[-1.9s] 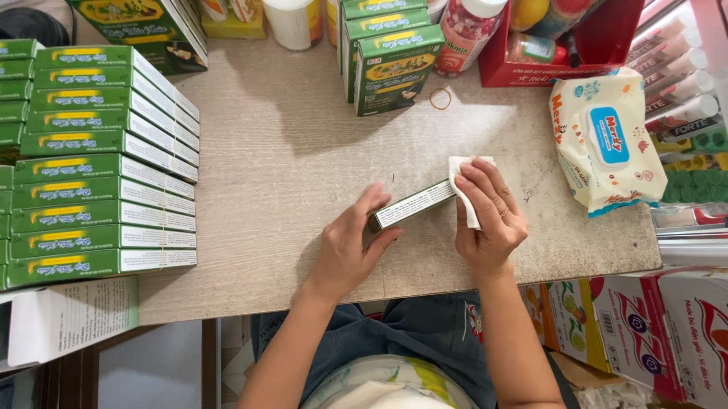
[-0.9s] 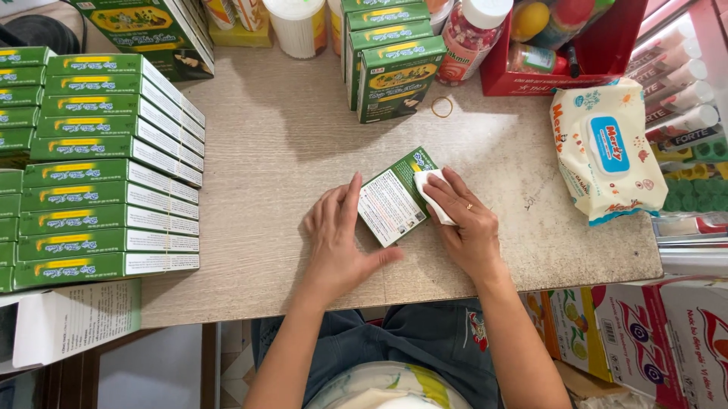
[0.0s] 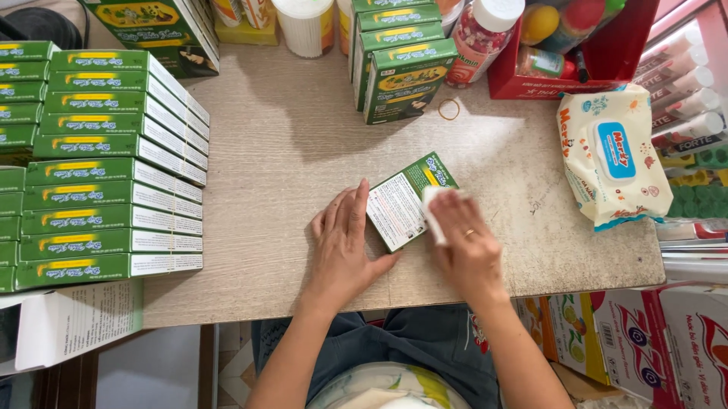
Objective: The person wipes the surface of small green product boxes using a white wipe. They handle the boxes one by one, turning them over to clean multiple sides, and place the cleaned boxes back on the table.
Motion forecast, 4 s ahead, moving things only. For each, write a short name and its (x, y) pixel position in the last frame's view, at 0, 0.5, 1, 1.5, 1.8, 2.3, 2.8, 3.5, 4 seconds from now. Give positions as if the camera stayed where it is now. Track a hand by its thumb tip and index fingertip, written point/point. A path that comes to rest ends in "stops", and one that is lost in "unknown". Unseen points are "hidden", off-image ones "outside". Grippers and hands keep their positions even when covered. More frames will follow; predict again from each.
white wipe: (437, 212) (414, 181) (388, 206) (447, 201) (420, 239) (381, 218) (436, 175) (383, 221) (443, 193)
left hand: (399, 262)/(361, 184) (400, 260)/(363, 184) (396, 258)/(360, 184) (404, 258)/(358, 184) (402, 260)/(358, 184) (381, 242)/(356, 182) (402, 259)/(354, 184) (397, 251)/(357, 182) (403, 261)/(359, 184)
right hand: (431, 232)/(422, 208) (401, 200)/(403, 169) (380, 229)/(366, 198) (444, 216)/(439, 190) (422, 246)/(413, 222) (383, 241)/(367, 207) (431, 199)/(419, 178) (387, 243)/(370, 207) (441, 210)/(431, 184)

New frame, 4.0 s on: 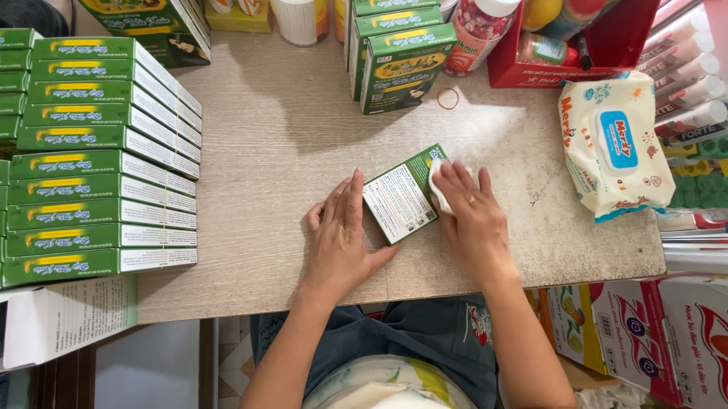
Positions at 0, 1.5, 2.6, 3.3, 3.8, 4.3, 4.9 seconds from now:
small green product box: (412, 193) (415, 192) (419, 193) (419, 195) (427, 203) (423, 195) (411, 182)
white wipe: (441, 185) (420, 235) (414, 218) (459, 180) (425, 212) (412, 194) (397, 191)
left hand: (401, 255)/(355, 177) (401, 251)/(354, 175) (407, 254)/(359, 175) (407, 255)/(365, 174) (395, 247)/(380, 202) (395, 236)/(374, 194) (377, 222)/(365, 197)
right hand: (439, 203)/(429, 176) (429, 238)/(414, 212) (417, 226)/(406, 194) (453, 195)/(448, 169) (435, 226)/(437, 201) (407, 216)/(401, 191) (408, 209)/(385, 187)

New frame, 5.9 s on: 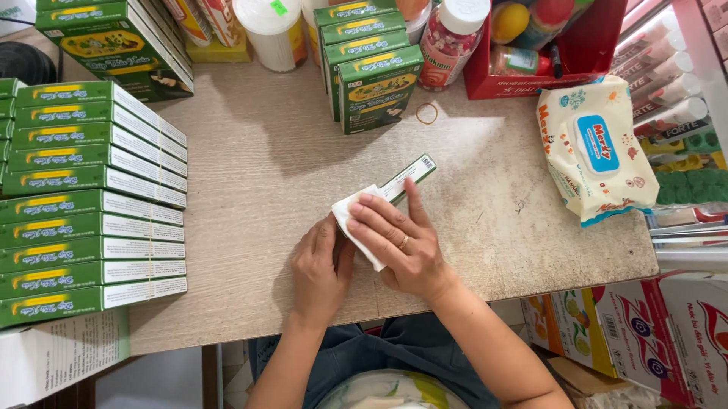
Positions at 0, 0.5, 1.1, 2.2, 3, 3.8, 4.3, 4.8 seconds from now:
small green product box: (389, 195) (387, 199) (389, 196) (387, 197) (385, 200) (382, 199) (378, 221) (381, 230)
white wipe: (359, 223) (419, 171) (355, 225) (362, 224) (409, 185) (384, 215) (435, 195) (388, 236)
left hand: (352, 236)/(338, 210) (360, 237)/(345, 206) (354, 240)/(338, 216) (357, 240)/(341, 212) (364, 243)/(345, 209) (361, 242)/(343, 214) (352, 242)/(339, 224) (363, 249)/(347, 218)
right hand: (374, 235)/(349, 220) (418, 183)/(410, 165) (367, 236)/(348, 221) (371, 236)/(352, 220) (412, 195)/(402, 178) (381, 227)/(372, 214) (449, 199)/(444, 171) (385, 248)/(386, 235)

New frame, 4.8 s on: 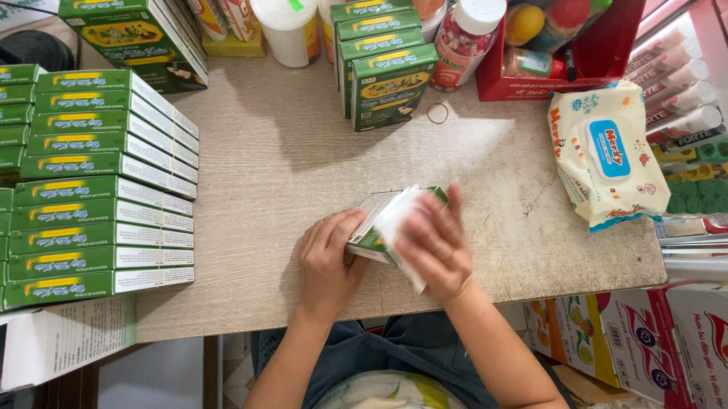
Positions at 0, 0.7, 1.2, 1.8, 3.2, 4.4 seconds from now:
small green product box: (391, 226) (385, 225) (389, 221) (390, 222) (342, 191) (353, 209)
white wipe: (399, 231) (406, 211) (372, 248) (375, 248) (365, 232) (387, 226)
left hand: (373, 245)/(358, 213) (364, 244)/(360, 213) (363, 239)/(359, 212) (365, 240)/(362, 213) (322, 215)/(346, 207) (333, 226)/(356, 217)
right hand: (396, 243)/(398, 230) (403, 229)/(403, 213) (380, 270)/(368, 255) (388, 256)/(382, 239) (382, 247)/(363, 229) (382, 240)/(376, 226)

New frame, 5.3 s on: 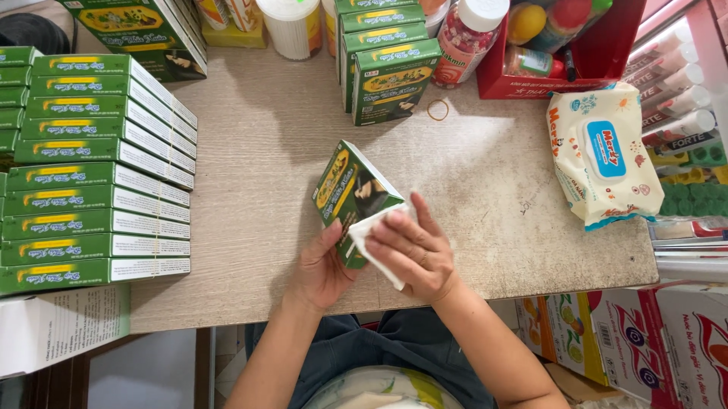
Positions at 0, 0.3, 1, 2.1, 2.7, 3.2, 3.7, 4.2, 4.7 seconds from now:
small green product box: (357, 201) (354, 202) (359, 204) (380, 211) (379, 214) (377, 211) (375, 214) (364, 193) (373, 169)
white wipe: (374, 242) (391, 224) (388, 236) (440, 191) (397, 214) (377, 215) (369, 209) (348, 216) (365, 225)
left hand: (330, 219)/(355, 210) (339, 223)/(359, 213) (336, 223)/(363, 213) (379, 236)/(357, 195) (383, 237)/(361, 195) (364, 226)/(337, 172) (359, 224)/(335, 170) (320, 168)/(371, 166) (323, 143)/(382, 148)
right hand: (373, 256)/(363, 243) (388, 237)/(382, 222) (380, 251)/(370, 240) (438, 190)/(452, 185) (393, 218)/(392, 206) (383, 230)/(375, 201) (372, 240)/(362, 206) (339, 273)/(352, 192) (365, 233)/(354, 214)

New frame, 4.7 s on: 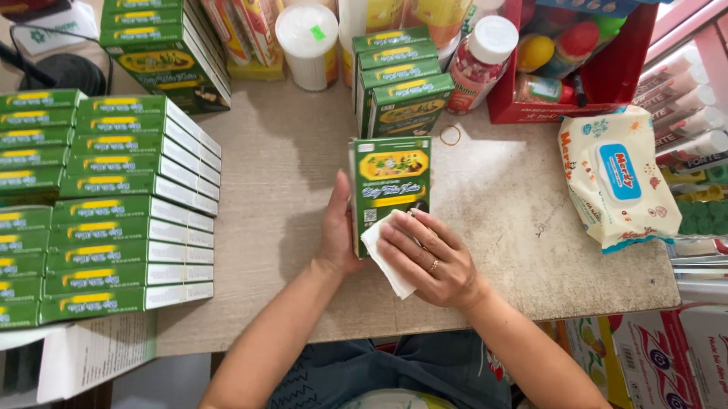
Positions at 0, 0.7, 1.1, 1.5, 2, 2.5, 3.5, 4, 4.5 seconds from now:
small green product box: (391, 195) (419, 230) (394, 198) (378, 198) (411, 221) (364, 184) (391, 205) (369, 190) (409, 221)
white wipe: (387, 250) (419, 219) (380, 249) (402, 223) (406, 224) (386, 243) (381, 237) (395, 229) (395, 225)
left hand: (344, 173)/(399, 175) (393, 217)/(423, 200) (347, 189)/(411, 183) (326, 188)/(391, 168) (381, 206)/(420, 204) (312, 174)/(379, 147) (361, 192)/(415, 189) (318, 175)/(364, 136) (364, 198)/(417, 199)
right hand: (387, 257)/(376, 241) (423, 226)/(423, 199) (382, 257)/(370, 235) (397, 235)/(390, 210) (409, 236)/(402, 206) (383, 251)/(368, 231) (389, 240)/(379, 218) stops

